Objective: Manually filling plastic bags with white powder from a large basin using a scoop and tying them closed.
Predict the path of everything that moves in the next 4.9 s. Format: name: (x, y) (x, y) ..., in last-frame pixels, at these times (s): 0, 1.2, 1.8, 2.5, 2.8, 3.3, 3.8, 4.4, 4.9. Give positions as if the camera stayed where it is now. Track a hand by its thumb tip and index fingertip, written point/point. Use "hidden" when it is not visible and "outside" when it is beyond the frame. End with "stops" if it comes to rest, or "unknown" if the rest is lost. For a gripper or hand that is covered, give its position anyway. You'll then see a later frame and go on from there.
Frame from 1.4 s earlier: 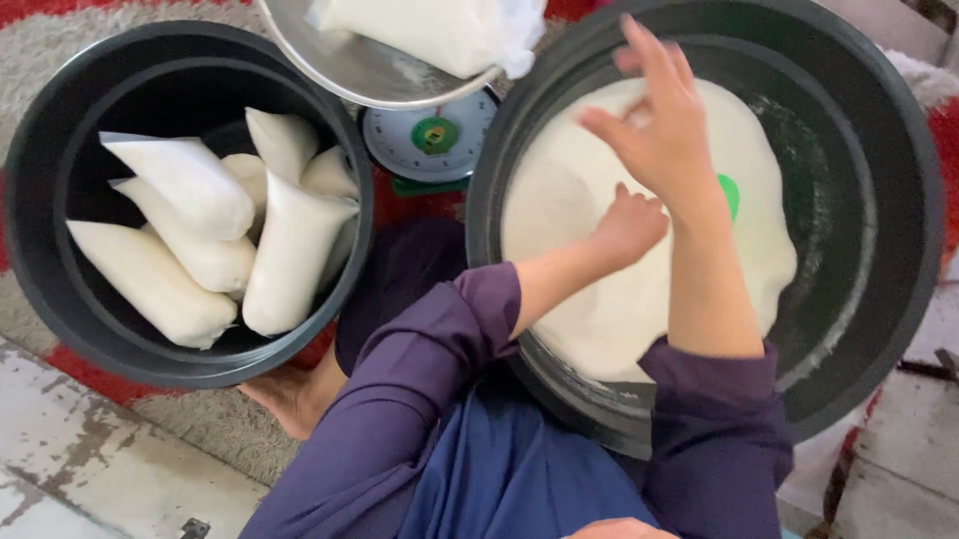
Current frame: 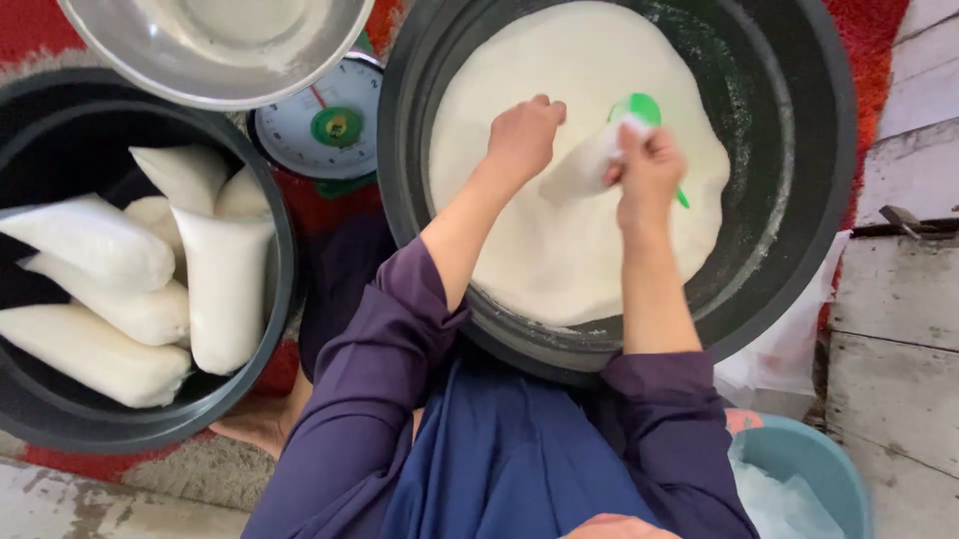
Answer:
plastic bag filled with white powder: (587, 162) (595, 149) (579, 159) (583, 151) (573, 147) (570, 164) (578, 169) (575, 172) (583, 178)
left hand: (535, 137)/(551, 129) (580, 131)/(573, 129) (570, 126)/(566, 123) (583, 100)/(580, 103) (563, 99)/(565, 97) (560, 113)/(581, 92) (567, 119)/(587, 108) (599, 171)/(601, 93) (603, 145)/(590, 145)
right hand: (633, 129)/(638, 136) (656, 131)/(659, 158) (651, 138)/(649, 152) (657, 141)/(647, 129) (648, 151)/(638, 133) (654, 164)/(640, 154) (655, 147)/(657, 138) (629, 140)/(626, 149) (641, 160)/(651, 161)

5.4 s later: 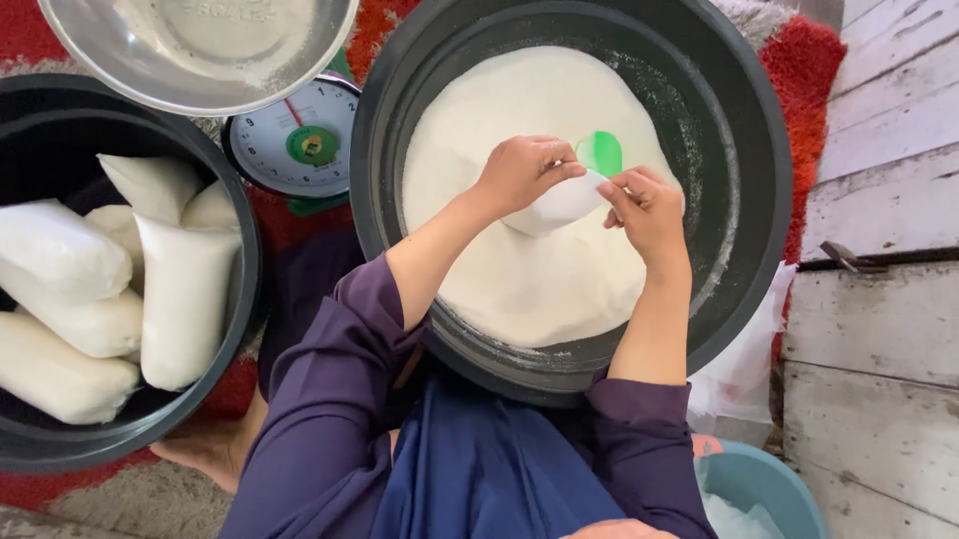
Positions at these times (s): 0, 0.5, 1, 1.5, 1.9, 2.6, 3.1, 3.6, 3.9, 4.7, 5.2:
plastic bag filled with white powder: (559, 205) (565, 207) (564, 209) (565, 214) (572, 212) (567, 210) (556, 203) (530, 213) (536, 225) (536, 214) (533, 211)
left hand: (581, 169)/(564, 173) (583, 167)/(567, 175) (580, 179)/(576, 168) (577, 180)/(560, 192) (582, 190)/(568, 185) (546, 181)/(569, 188) (551, 178)/(559, 174) (540, 170)/(546, 164) (549, 172)/(547, 163) (559, 181)/(555, 189) (556, 189)/(554, 169)
right hand: (604, 183)/(605, 192) (607, 186)/(612, 175) (597, 194)/(598, 196) (584, 199)/(590, 191) (592, 186)/(595, 180) (601, 193)/(599, 189) (585, 191)/(605, 198) (545, 197)/(563, 229) (586, 177)/(570, 203) (571, 181)/(569, 199) (567, 192)/(568, 183)

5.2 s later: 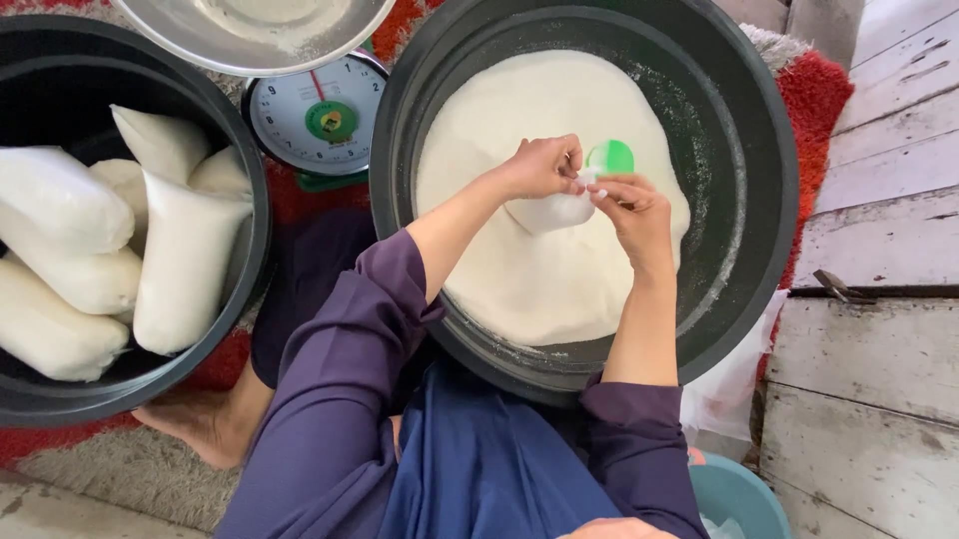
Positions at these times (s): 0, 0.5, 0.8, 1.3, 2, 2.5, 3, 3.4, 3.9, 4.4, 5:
plastic bag filled with white powder: (550, 210) (553, 215) (555, 216) (552, 218) (559, 215) (566, 213) (574, 208) (558, 217) (565, 219) (558, 218) (552, 219)
left hand: (573, 191)/(573, 171) (575, 203)/(585, 169) (574, 200)/(586, 167) (570, 199)/(583, 168) (576, 201)/(578, 180) (566, 190)/(569, 189) (548, 196)/(560, 199) (573, 194)/(569, 197) (574, 209)/(569, 214) stops
right hand: (588, 194)/(591, 184) (587, 184)/(604, 180) (588, 183)/(600, 183) (583, 196)/(582, 197) (597, 186)/(593, 197) (599, 190)/(596, 191) (602, 181)/(600, 180) (590, 192)/(591, 188) (602, 176)/(599, 181) (588, 188)/(589, 175) (594, 173)/(594, 181)

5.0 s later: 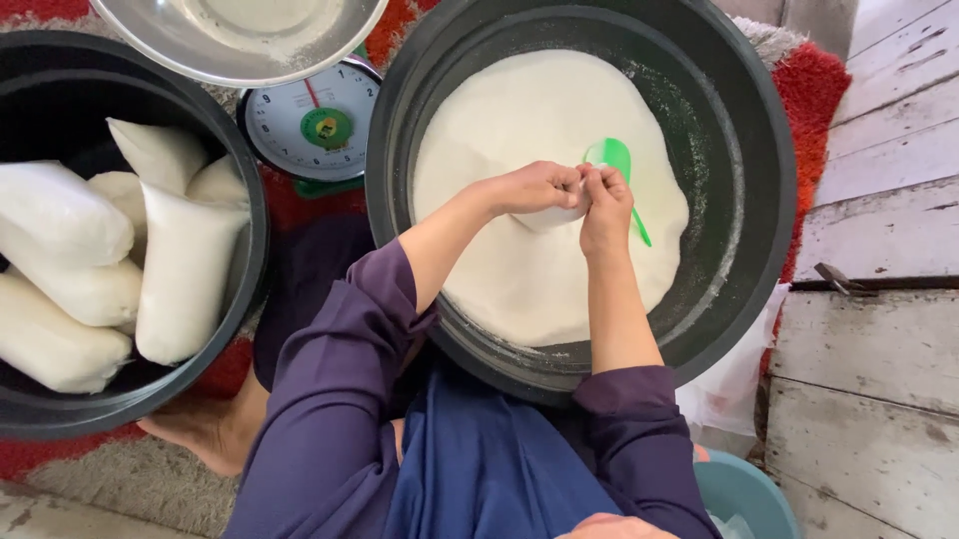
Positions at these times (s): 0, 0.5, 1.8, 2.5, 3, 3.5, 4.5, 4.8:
plastic bag filled with white powder: (550, 216) (554, 210) (566, 204) (568, 202) (567, 206) (562, 214) (581, 202) (580, 153)
left hand: (574, 202)/(566, 206) (571, 204)/(566, 208) (576, 185)/(579, 157) (572, 182)/(589, 147) (574, 184)/(574, 163) (574, 207)/(570, 186) (565, 233)/(594, 167) (600, 175)/(574, 117)
right hand: (592, 168)/(592, 175) (596, 166)/(595, 169) (591, 167)/(589, 162) (591, 170)/(597, 162) (586, 184)/(583, 183) (592, 190)/(586, 192) (617, 172)/(610, 169) (663, 156)/(678, 131)

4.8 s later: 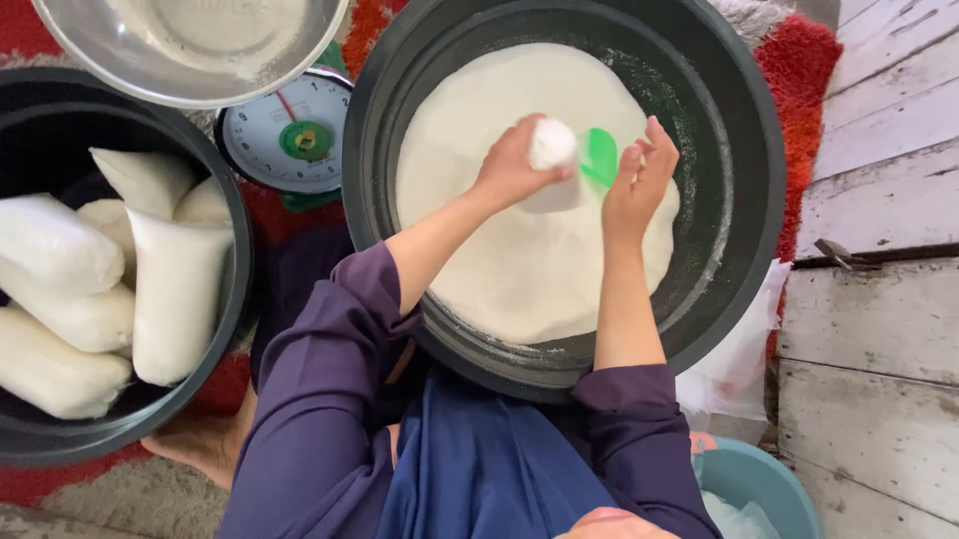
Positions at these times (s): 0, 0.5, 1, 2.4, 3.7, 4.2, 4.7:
plastic bag filled with white powder: (550, 153) (580, 141) (611, 182) (470, 212) (91, 182) stops
clear plastic bag: hidden hidden hidden hidden hidden (764, 315) (773, 167)
left hand: (573, 172)/(543, 117) (564, 132)/(527, 101) (585, 157)/(590, 165) (436, 243)/(434, 175) (463, 181)/(468, 157) (537, 178)/(537, 163) (581, 147)/(589, 132)
right hand: (630, 148)/(644, 122) (651, 141)/(613, 140) (692, 156)/(661, 138) (618, 146)/(631, 128) (846, 287)/(843, 286) (764, 330)/(757, 326) (755, 227)/(756, 218)

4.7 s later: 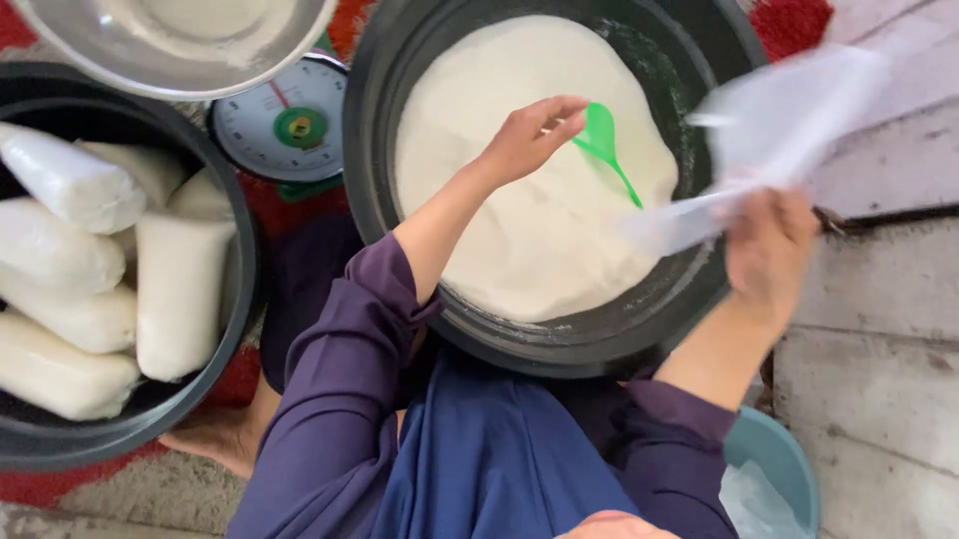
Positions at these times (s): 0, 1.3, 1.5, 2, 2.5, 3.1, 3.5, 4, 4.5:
green plastic scoop: (601, 141) (601, 141) (597, 136) (575, 134) (492, 218) (570, 147) (566, 157) (575, 115) (583, 178)
clear plastic bag: (772, 135) (567, 127) (544, 110) (491, 36) (493, 72) (540, 151) (547, 159) (531, 150) (523, 132)
left hand: (571, 124)/(580, 109) (536, 119)/(544, 110) (515, 97)/(533, 99) (468, 66)/outside (479, 89)/(508, 39) (522, 147)/(532, 100) (536, 161)/(564, 113) (516, 138)/(523, 88) (500, 120)/(520, 74)
right hand: (754, 199)/(755, 190) (597, 143)/(593, 140) (612, 168)/(627, 154) (598, 167)/(601, 157) (526, 206)/(530, 201) (621, 174)/(616, 180) (594, 177)/(591, 174) (605, 164)/(610, 140) (619, 196)/(612, 184)

